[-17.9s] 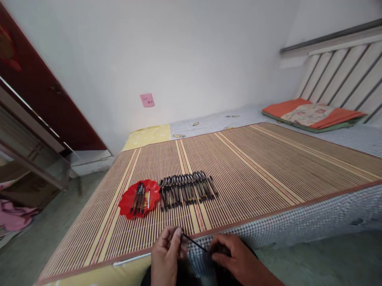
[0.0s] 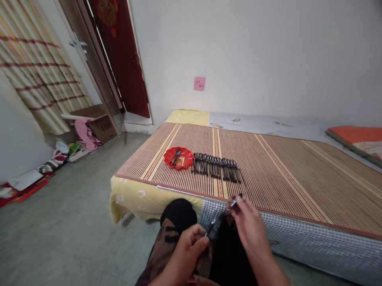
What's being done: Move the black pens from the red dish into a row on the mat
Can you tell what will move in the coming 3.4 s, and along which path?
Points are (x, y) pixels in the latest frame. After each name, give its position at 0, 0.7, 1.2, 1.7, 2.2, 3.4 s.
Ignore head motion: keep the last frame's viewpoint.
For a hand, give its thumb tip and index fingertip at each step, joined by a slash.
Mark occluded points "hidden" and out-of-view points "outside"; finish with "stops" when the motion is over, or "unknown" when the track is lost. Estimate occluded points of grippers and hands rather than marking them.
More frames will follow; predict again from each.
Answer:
black pen: (214, 225) (203, 225) (207, 224) (207, 222) (205, 225) (214, 225)
left hand: (211, 235)/(207, 239) (206, 228)/(203, 231) unknown
right hand: (235, 199)/(234, 202) (209, 217)/(209, 223) (210, 218)/(209, 224) (211, 215)/(209, 222) (210, 216)/(208, 223) (228, 204)/(225, 205)

